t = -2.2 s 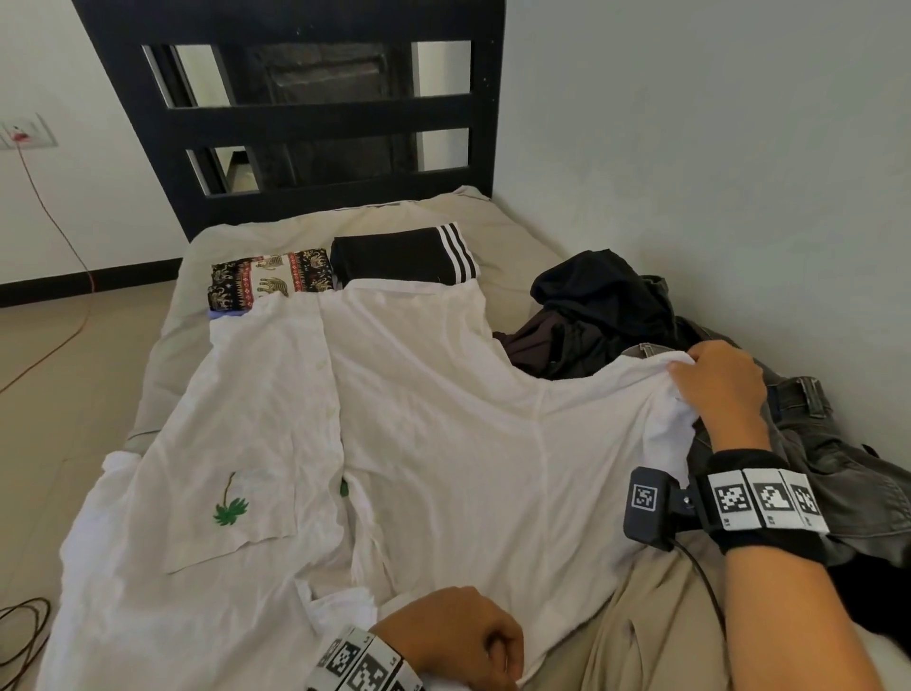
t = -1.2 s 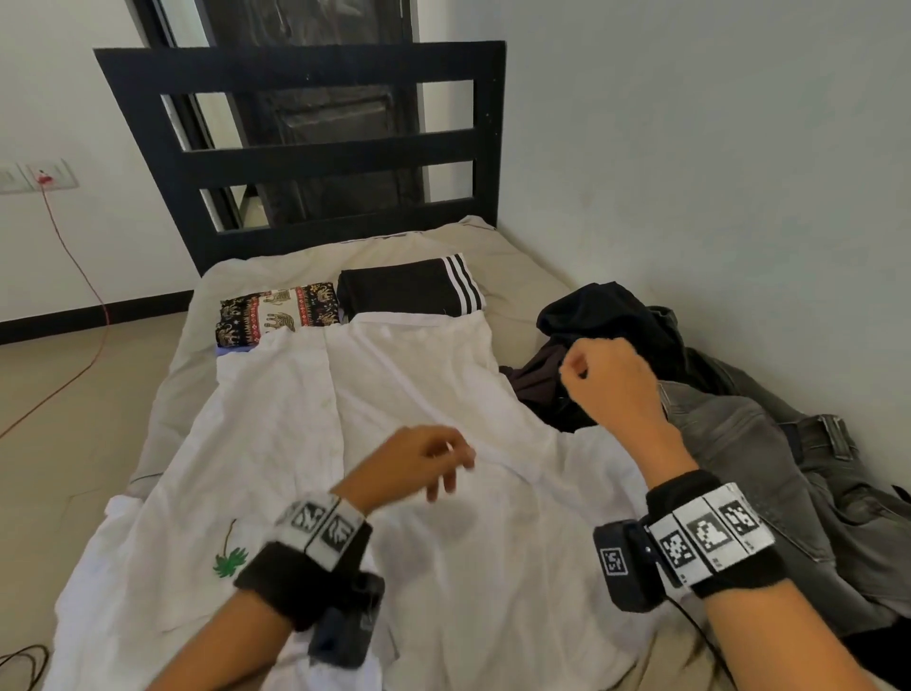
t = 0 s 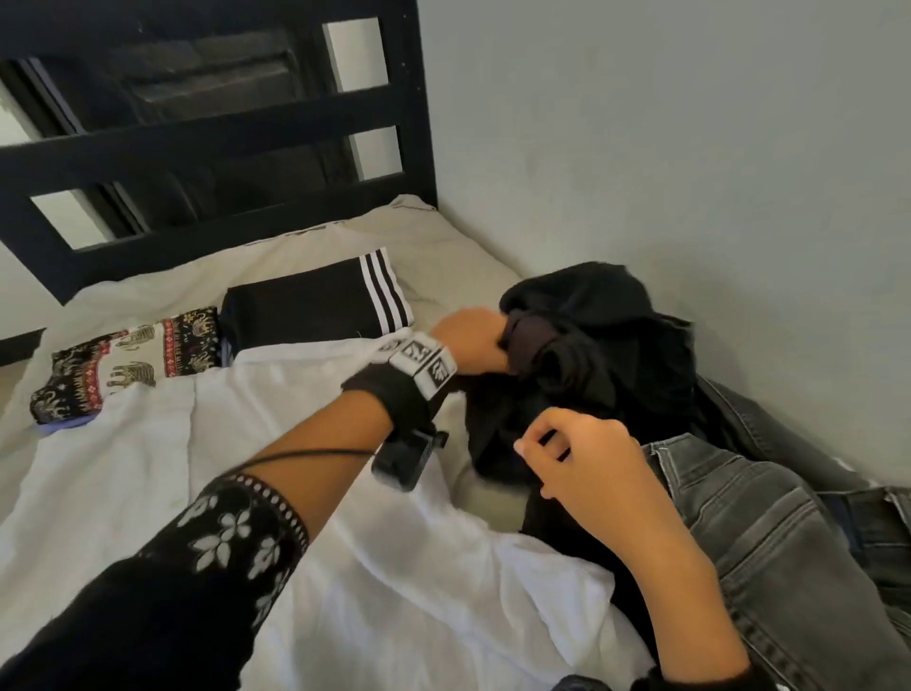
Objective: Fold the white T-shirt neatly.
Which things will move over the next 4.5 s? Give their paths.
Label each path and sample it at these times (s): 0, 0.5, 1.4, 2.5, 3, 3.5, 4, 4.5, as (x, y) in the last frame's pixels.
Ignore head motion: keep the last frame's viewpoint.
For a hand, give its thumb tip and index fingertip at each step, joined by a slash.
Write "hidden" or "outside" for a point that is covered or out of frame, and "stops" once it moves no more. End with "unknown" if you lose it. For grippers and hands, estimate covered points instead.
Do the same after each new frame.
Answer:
white shirt with palm tree print: (349, 584) (349, 584) (344, 555) (218, 652) outside outside (150, 648) (167, 679)
bundle of maroon and black clothes: (576, 363) (586, 360) (556, 317) stops
left hand: (522, 367)/(505, 355) (496, 337)/(522, 290) (395, 323)/(384, 325) outside/(500, 681) (626, 611)/(624, 601) outside outside outside
right hand: (516, 436)/(526, 453) (480, 475)/(506, 489) (513, 562)/(486, 559) (545, 506)/(569, 499) (655, 606)/(644, 567) outside/(350, 685) outside outside

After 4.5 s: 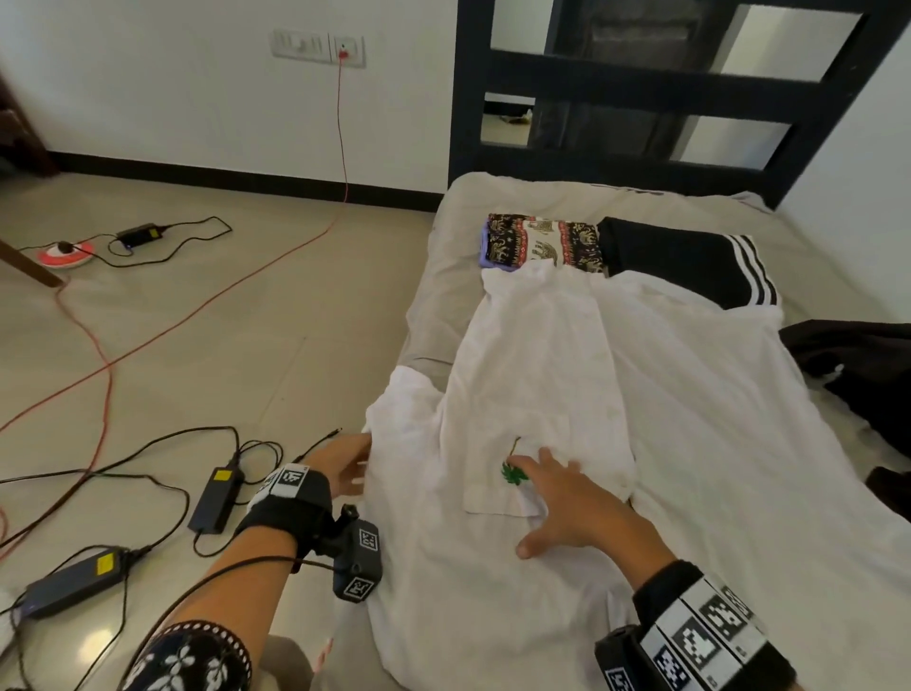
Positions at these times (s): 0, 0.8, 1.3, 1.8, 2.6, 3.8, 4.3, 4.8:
white shirt with palm tree print: (626, 456) (624, 463) (570, 433) (560, 414) (565, 401) (592, 413) (599, 412) (582, 397)
left hand: (386, 437)/(389, 450) (289, 391)/(290, 398) (333, 348)/(332, 355) (312, 379)/(301, 365) (406, 406)/(398, 398) (402, 385)/(393, 403) (392, 389)/(389, 401) (404, 383)/(402, 394)
right hand: (516, 557)/(510, 456) (517, 560)/(506, 449) (507, 397)/(513, 395) (490, 272)/(496, 271) (517, 246)/(513, 240) (559, 283)/(576, 287) (587, 286)/(594, 278) (515, 268)/(512, 267)

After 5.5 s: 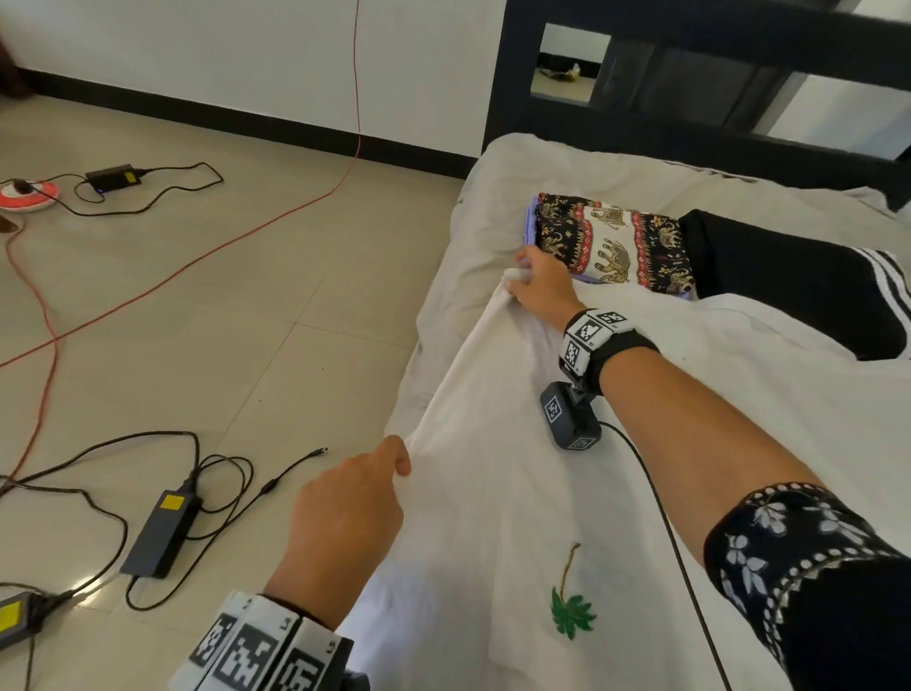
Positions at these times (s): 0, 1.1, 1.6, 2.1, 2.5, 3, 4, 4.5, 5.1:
white shirt with palm tree print: (648, 527) (712, 567) outside outside outside outside outside (748, 649) (715, 627)
left hand: (384, 464)/(404, 457) outside outside outside outside outside outside (336, 636)/(322, 624) (335, 673)/(312, 621)
right hand: (511, 281)/(514, 265) (760, 616)/(791, 617) outside outside outside outside outside outside outside

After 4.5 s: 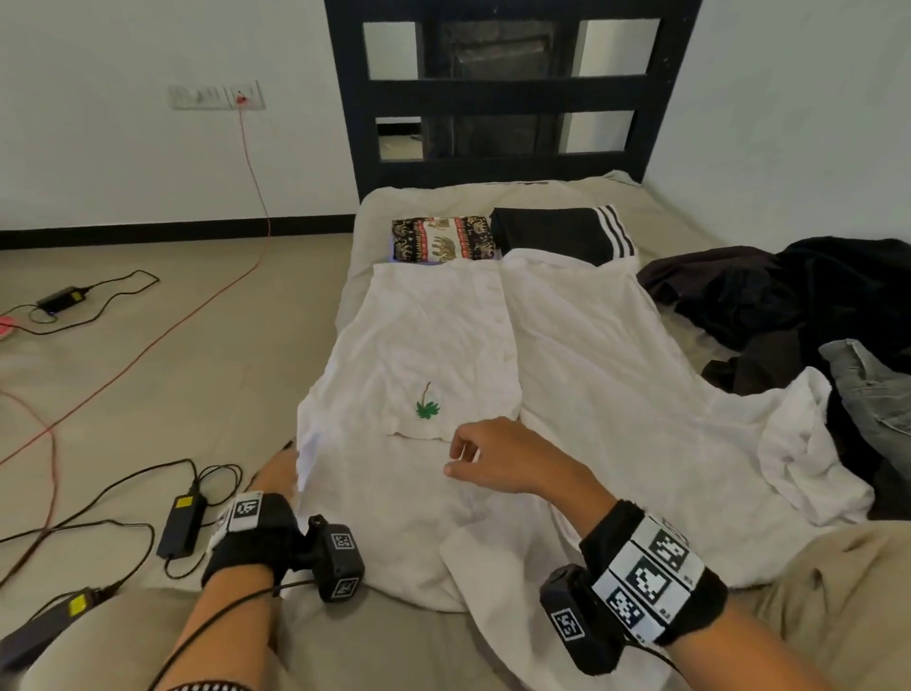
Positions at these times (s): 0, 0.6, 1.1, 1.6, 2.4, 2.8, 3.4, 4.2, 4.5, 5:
white shirt with palm tree print: (527, 406) (525, 414) (520, 411) (512, 408) (531, 410) (553, 395) (566, 389) (556, 397) (584, 383) (624, 387)
left hand: (307, 453)/(301, 466) (318, 502)/(301, 494) (264, 480)/(261, 485) (267, 385)/(259, 357) (412, 340)/(403, 325) (417, 318)/(438, 305) (429, 280)/(427, 283) (450, 256)/(450, 258) (464, 229)/(470, 231) (588, 244)/(586, 245)
right hand: (443, 468)/(453, 460) (398, 486)/(410, 477) (400, 490)/(410, 480) (366, 444)/(378, 440) (512, 340)/(503, 345) (580, 344)/(580, 342) (643, 334)/(645, 335) (626, 376)/(615, 380) (739, 360)/(720, 344) (832, 419)/(871, 408)

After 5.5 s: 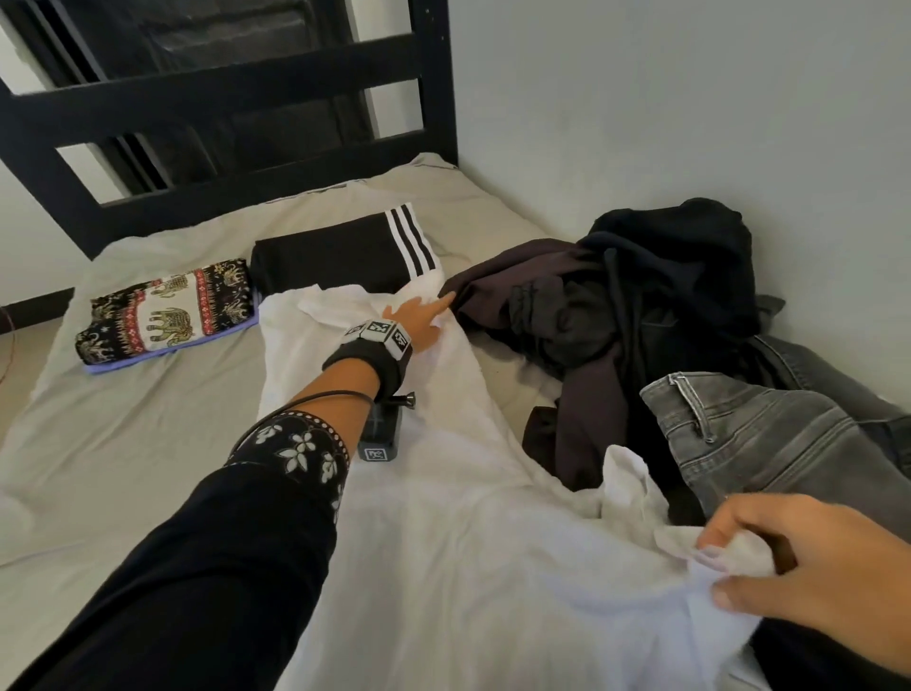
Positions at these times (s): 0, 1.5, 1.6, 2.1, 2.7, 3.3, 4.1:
white shirt with palm tree print: (448, 520) (420, 564) (411, 558) (376, 576) (278, 623) (295, 548) (301, 585)
left hand: (435, 322)/(447, 295) (276, 465)/(284, 479) (290, 437)/(291, 453) (208, 470)/(206, 478) (90, 474)/(62, 468) (287, 379)/(287, 338) (307, 355)/(294, 335)
right hand: (708, 619)/(684, 551) outside outside outside outside (467, 608)/(470, 506) (548, 503)/(537, 477)

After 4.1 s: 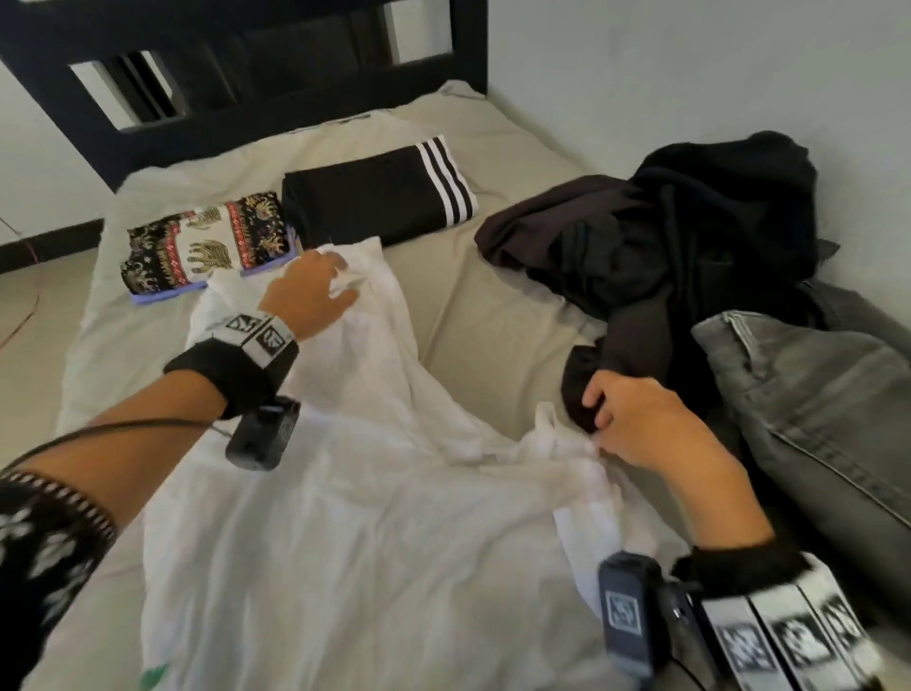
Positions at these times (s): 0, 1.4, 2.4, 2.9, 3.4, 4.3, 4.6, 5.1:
white shirt with palm tree print: (363, 499) (315, 520) (361, 451) (417, 549) (412, 549) (415, 596) (401, 595) (399, 584)
bundle of maroon and black clothes: (655, 249) (655, 249) (660, 258) (667, 261) stops
left hand: (355, 290)/(340, 270) (522, 504)/(551, 518) (601, 397)/(586, 383) (559, 418)/(552, 312) (595, 420)/(583, 423) (567, 439)/(559, 413) (551, 464)/(549, 451) (533, 479)/(511, 460)
right hand: (595, 434)/(584, 410) (698, 474)/(703, 463) (675, 463)/(675, 463) (667, 570)/(676, 460) (696, 471)/(680, 439) (581, 478)/(631, 490) (661, 521)/(655, 515) (732, 488)/(708, 452)

